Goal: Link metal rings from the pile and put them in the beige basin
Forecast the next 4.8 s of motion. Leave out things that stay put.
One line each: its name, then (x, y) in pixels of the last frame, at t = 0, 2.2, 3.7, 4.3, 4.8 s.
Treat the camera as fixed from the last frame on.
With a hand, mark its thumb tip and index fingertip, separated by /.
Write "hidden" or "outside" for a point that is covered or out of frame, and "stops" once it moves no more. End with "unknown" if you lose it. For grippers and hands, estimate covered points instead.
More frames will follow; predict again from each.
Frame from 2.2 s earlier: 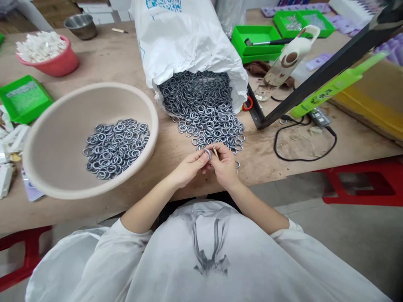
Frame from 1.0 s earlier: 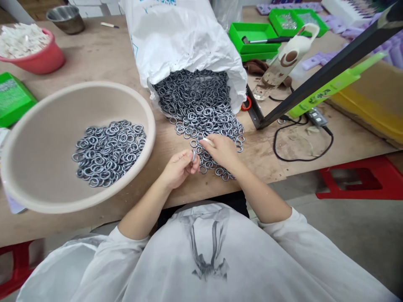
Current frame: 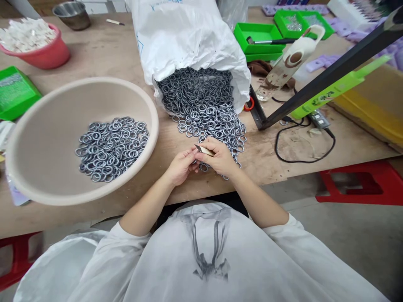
small knife with cream handle: (205, 150) (203, 141) (208, 138) (202, 150) (202, 149)
handful of metal rings: (195, 157) (195, 151) (183, 155) (190, 152) (194, 158)
left hand: (201, 150)/(198, 158) (197, 144)/(193, 154) (188, 139)/(191, 146) (194, 143)/(190, 155) (197, 146)/(192, 158)
right hand: (195, 154)/(190, 149) (195, 140)/(197, 150) (197, 140)/(199, 145) (192, 151)/(197, 156) (200, 140)/(205, 152)

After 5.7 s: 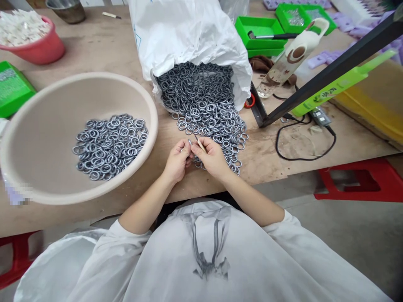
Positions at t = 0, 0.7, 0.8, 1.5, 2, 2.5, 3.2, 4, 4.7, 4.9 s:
small knife with cream handle: (201, 145) (197, 152) (194, 153) (207, 142) (200, 139) (205, 143) (203, 147) (209, 142) (203, 140) (202, 140)
handful of metal rings: (189, 147) (190, 151) (190, 151) (191, 152) (185, 149) (187, 154) (190, 150) (197, 153) (201, 160) (180, 146)
left hand: (194, 142)/(191, 148) (194, 143)/(191, 153) (194, 143)/(191, 153) (198, 147)/(193, 156) (190, 140)/(192, 139) (191, 141)/(194, 146) (196, 143)/(194, 146) (200, 149)/(197, 155) (202, 152)/(200, 160) (186, 138)/(186, 142)
right hand: (190, 146)/(193, 148) (194, 152)/(196, 156) (193, 154)/(196, 159) (197, 143)/(199, 142) (200, 140)/(202, 142) (193, 145)/(193, 147) (192, 151)/(194, 149) (199, 141)/(202, 149) (203, 139)/(211, 152) (194, 142)/(198, 142)

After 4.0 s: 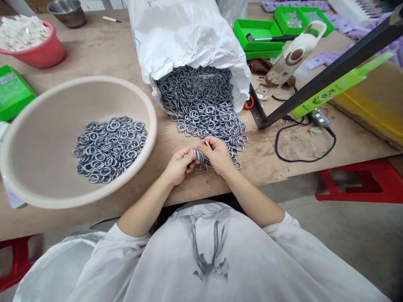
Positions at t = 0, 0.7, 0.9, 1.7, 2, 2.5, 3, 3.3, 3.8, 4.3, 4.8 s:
small knife with cream handle: (208, 144) (203, 142) (202, 142) (201, 144) (203, 143) (196, 156) (195, 139) (194, 131) (202, 136) (201, 144) (198, 157)
handful of metal rings: (196, 155) (200, 162) (180, 148) (188, 152) (190, 158) (187, 159) (190, 167) (186, 156) (184, 156) (190, 158) (189, 161)
left hand: (199, 152)/(196, 157) (201, 155)/(199, 162) (185, 141)/(185, 145) (193, 144)/(190, 152) (195, 147)/(191, 156) (193, 145)/(189, 156) (197, 150)/(193, 162) (191, 145)/(195, 147) (190, 140)/(187, 149) (195, 148)/(192, 157) (194, 147)/(190, 157)
right hand: (198, 144)/(201, 151) (202, 141)/(210, 154) (193, 144)/(198, 144) (190, 146)/(194, 145) (193, 145)/(195, 147) (190, 157)/(195, 161) (204, 137)/(209, 149) (190, 134)/(193, 130) (191, 136)/(196, 145) (192, 146)/(196, 148) (189, 158)/(200, 165)

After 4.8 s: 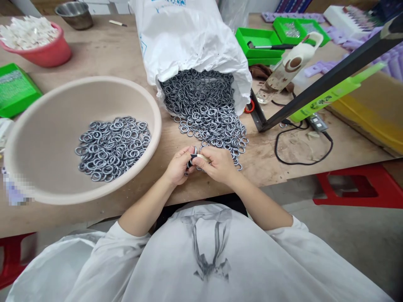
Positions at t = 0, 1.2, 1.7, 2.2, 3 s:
small knife with cream handle: (200, 157) (209, 138) (208, 145) (202, 155) (203, 144)
left hand: (197, 147)/(193, 157) (197, 145)/(203, 155) (201, 148)/(196, 156) stops
right hand: (192, 158)/(202, 165) (199, 140)/(200, 147) (199, 144)/(201, 148) (193, 157)/(197, 157) (189, 147)/(194, 151)

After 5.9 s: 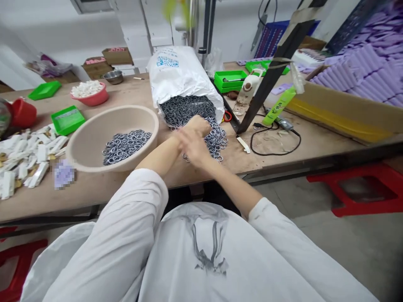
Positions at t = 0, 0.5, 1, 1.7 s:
left hand: (209, 128)/(204, 132) (173, 167)/(174, 164) (165, 173)/(167, 170) (166, 174)/(168, 171)
right hand: (177, 156)/(172, 146) (228, 126)/(230, 118) (246, 84)/(254, 90) (245, 85)/(255, 88)

